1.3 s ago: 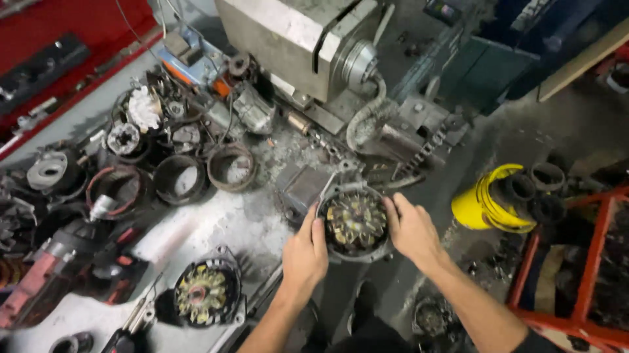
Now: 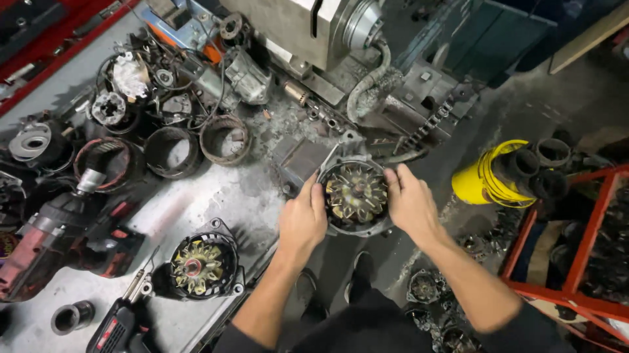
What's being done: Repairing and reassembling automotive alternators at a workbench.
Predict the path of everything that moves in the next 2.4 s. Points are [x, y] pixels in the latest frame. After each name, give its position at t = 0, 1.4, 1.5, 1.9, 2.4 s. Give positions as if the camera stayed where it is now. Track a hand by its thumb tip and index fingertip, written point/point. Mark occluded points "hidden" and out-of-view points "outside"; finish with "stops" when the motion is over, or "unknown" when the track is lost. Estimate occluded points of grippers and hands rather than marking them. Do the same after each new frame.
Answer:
alternator housing with rotor: [356, 194] [357, 190] [358, 197] [311, 218] [289, 227]
left hand: [317, 192]/[319, 179] [319, 185]/[322, 174] [318, 185]/[323, 172] [264, 206]/[303, 203] [222, 234]/[280, 212]
right hand: [388, 173]/[392, 187] [393, 175]/[393, 190] [391, 178]/[393, 195] [328, 216]/[358, 218] [341, 271]/[338, 250]

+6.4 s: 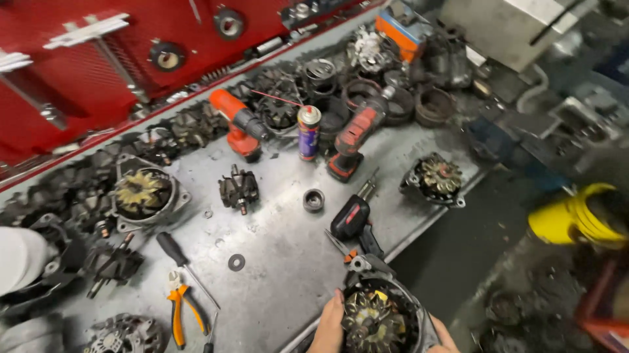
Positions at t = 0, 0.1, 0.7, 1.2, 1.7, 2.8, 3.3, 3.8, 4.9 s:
alternator housing with rotor: [378, 316] [378, 328] [363, 334] [352, 339] [352, 337] [340, 312] [339, 317] [336, 335] [283, 328]
left hand: [337, 294]/[351, 301] [334, 297]/[354, 311] [325, 304]/[342, 313] [317, 310]/[333, 326] [319, 305]/[328, 317] [306, 291]/[313, 300] [300, 289]/[330, 297] [284, 311]/[311, 322] [240, 333]/[255, 343]

